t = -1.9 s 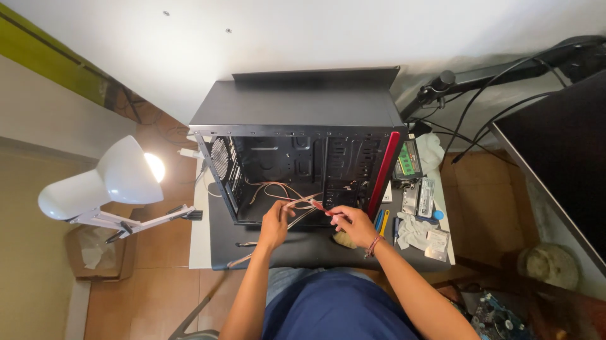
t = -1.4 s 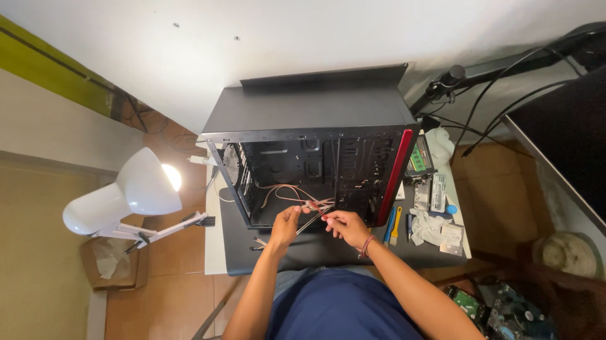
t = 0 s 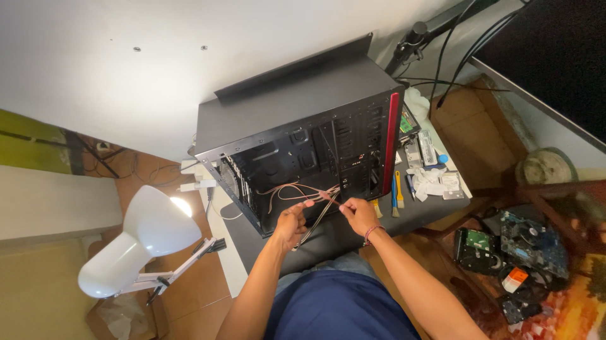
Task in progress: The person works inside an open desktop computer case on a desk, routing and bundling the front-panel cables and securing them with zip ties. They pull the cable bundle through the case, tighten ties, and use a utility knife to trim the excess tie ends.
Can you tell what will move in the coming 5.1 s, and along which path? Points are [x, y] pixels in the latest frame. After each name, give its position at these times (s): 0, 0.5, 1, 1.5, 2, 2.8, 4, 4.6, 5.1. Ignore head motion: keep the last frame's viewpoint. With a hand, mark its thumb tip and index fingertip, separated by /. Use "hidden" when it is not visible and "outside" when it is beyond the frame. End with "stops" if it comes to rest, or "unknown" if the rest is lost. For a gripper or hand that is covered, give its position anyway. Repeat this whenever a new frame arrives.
red-handled small brush: [336, 203] [405, 211] hidden hidden hidden [410, 187] stops
yellow-handled small brush: [399, 189] [399, 189] [399, 189] [399, 189] [400, 191] [404, 195] [296, 197] [312, 215] [305, 201]
pink flat ribbon cable: [303, 204] [305, 216] [302, 214] [299, 220] [294, 227] [287, 217] [284, 226] stops
left hand: [300, 203]/[311, 204] [308, 219]/[303, 219] [290, 228]/[287, 223] [288, 229]/[284, 223] [282, 227]/[271, 234] [246, 215]/[248, 202] [273, 212]/[282, 217] [275, 217]/[283, 208] [276, 217]/[282, 222]
right hand: [339, 209]/[342, 213] [403, 215]/[403, 212] [409, 187]/[411, 182] [402, 185]/[401, 180] [394, 200]/[405, 183] [406, 202]/[408, 202] [298, 199]/[297, 189] [309, 213]/[301, 199] [289, 210]/[286, 202]

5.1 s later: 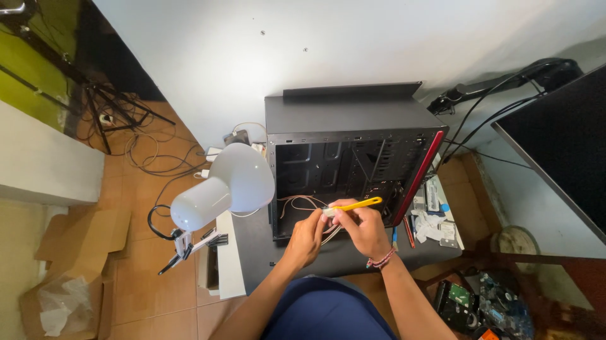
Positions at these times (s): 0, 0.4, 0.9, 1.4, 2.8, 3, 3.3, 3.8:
yellow-handled small brush: [353, 206] [359, 203] [372, 196] [380, 193] [401, 187] [410, 188] [410, 185] [392, 192]
pink flat ribbon cable: [329, 229] [337, 226] [348, 223] [358, 219] [377, 204] [375, 204] [377, 206] [368, 210]
left hand: [325, 215]/[326, 223] [333, 217]/[334, 228] [342, 216]/[342, 225] [352, 214]/[352, 224] [382, 210]/[380, 216] [374, 203]/[378, 219] [369, 203]/[372, 217] [354, 202]/[355, 216]
right hand: [343, 210]/[338, 202] [348, 206]/[345, 199] [359, 200]/[357, 193] [367, 198]/[364, 194] [393, 194]/[386, 196] [399, 191]/[389, 187] [397, 191]/[389, 188] [377, 195]/[373, 185]

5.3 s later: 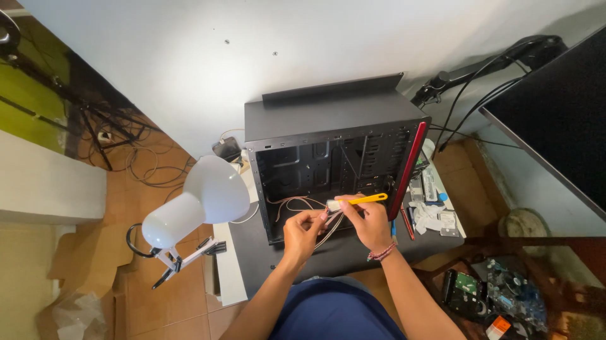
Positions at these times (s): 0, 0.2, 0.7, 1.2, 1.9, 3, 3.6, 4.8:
yellow-handled small brush: [358, 201] [362, 199] [365, 201] [378, 209] [355, 215] [350, 220] [317, 225] [367, 203]
pink flat ribbon cable: [329, 225] [330, 221] [335, 215] [326, 214] [304, 216] [330, 207] stops
grey multicolour ribbon cable: [322, 241] [322, 241] [322, 241] [322, 241] [322, 241] [319, 249] [296, 235] [338, 222]
left hand: [325, 214]/[327, 214] [325, 215]/[325, 214] [325, 211]/[324, 210] [288, 203]/[284, 199] [271, 254]/[270, 257] [315, 260]/[309, 253] [318, 259]/[314, 247] [316, 207]/[328, 203]
right hand: [345, 202]/[341, 196] [348, 198]/[346, 192] [348, 206]/[345, 199] [365, 213]/[361, 209] [347, 223]/[343, 221] [341, 229]/[338, 227] [311, 235]/[308, 237] [352, 208]/[344, 209]

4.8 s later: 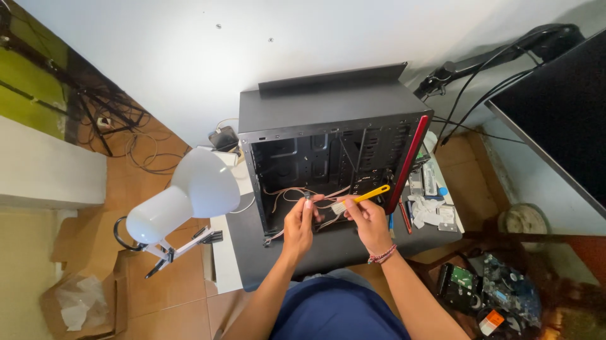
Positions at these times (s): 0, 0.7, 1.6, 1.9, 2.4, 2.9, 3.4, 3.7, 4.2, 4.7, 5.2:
yellow-handled small brush: [363, 197] [376, 184] [386, 176] [380, 178] [372, 183] [380, 197] [383, 200] [372, 209] [363, 207] [369, 199] [375, 192]
grey multicolour ribbon cable: [327, 223] [356, 200] [365, 197] [365, 199] [350, 204] [343, 213] [342, 219] [343, 228] [341, 227] [340, 229] [347, 229]
left hand: [310, 201]/[323, 197] [351, 201]/[353, 206] [362, 204]/[362, 207] [361, 204]/[360, 208] [347, 208]/[347, 210] [326, 207]/[341, 208] [329, 214]/[344, 208] [331, 212]/[328, 210] [331, 213]/[328, 201] [330, 214]/[327, 201] [345, 209]/[341, 205]
right hand: [347, 203]/[339, 203] [361, 193]/[359, 188] [373, 188]/[367, 186] [368, 191]/[363, 189] [357, 194]/[353, 190] [364, 200]/[359, 194] [368, 199]/[363, 188] [361, 209]/[356, 200] [351, 204]/[348, 196] [355, 200]/[354, 193] [359, 201]/[356, 195]

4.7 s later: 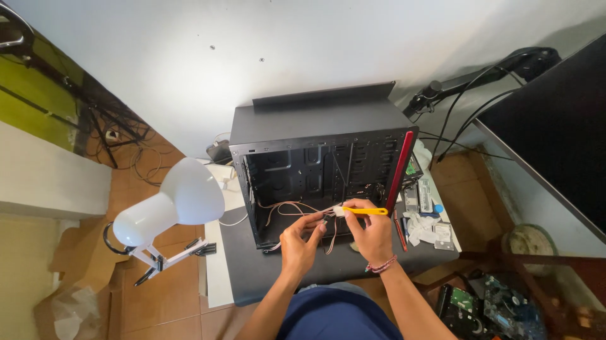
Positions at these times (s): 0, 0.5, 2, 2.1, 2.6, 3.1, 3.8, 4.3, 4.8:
yellow-handled small brush: [361, 212] [366, 205] [362, 203] [365, 203] [367, 224] [369, 239] [382, 277] [372, 269] [368, 258]
grey multicolour ribbon cable: [332, 241] [338, 241] [341, 249] [341, 247] [307, 249] [306, 238] [317, 237] stops
thin red-and-white wire: [287, 203] [287, 203] [287, 203] [287, 203] [287, 203] [287, 203] [296, 201] [306, 199] [303, 197]
left hand: [323, 226]/[321, 214] [337, 222]/[334, 217] [340, 225]/[336, 223] [331, 224]/[327, 222] [261, 253]/[251, 255] [277, 242]/[272, 239] [290, 216]/[293, 211] [304, 202]/[302, 199] [308, 227]/[313, 215]
right hand: [348, 212]/[346, 205] [351, 214]/[349, 208] [352, 216]/[349, 211] [355, 211]/[352, 209] [361, 233]/[360, 231] [361, 243]/[359, 242] [372, 274]/[369, 272] [364, 267]/[362, 264] [364, 259]/[371, 253]

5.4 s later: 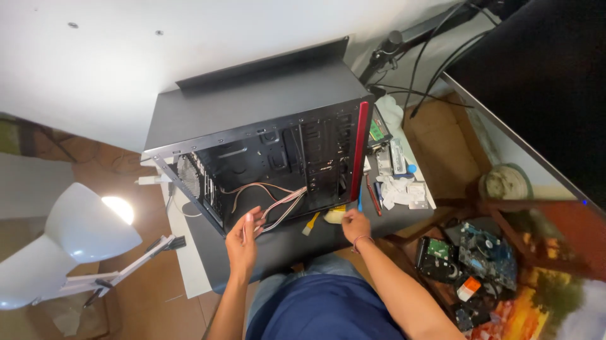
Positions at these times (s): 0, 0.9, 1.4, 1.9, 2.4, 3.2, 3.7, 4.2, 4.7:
red-handled small brush: [374, 196] [374, 196] [373, 184] [360, 206] [372, 206] [264, 203] [239, 212] [242, 210] [237, 215]
thin red-and-white wire: [273, 202] [283, 205] [290, 203] [290, 202] [281, 200] [248, 205] [232, 201] [237, 200] [239, 200]
left hand: [251, 215]/[259, 209] [267, 219]/[260, 211] [274, 218]/[269, 214] [274, 218]/[271, 215] [255, 216]/[252, 215] [231, 200]/[232, 200] [214, 206]/[216, 209] [216, 208]/[219, 211] [217, 210]/[220, 212]
right hand: [343, 217]/[344, 216] [365, 195]/[371, 191] [374, 189]/[384, 185] [355, 199]/[361, 194] [369, 203]/[370, 201] [277, 196]/[273, 200] [250, 211]/[252, 215] [251, 213]/[253, 216] [246, 215]/[245, 218]

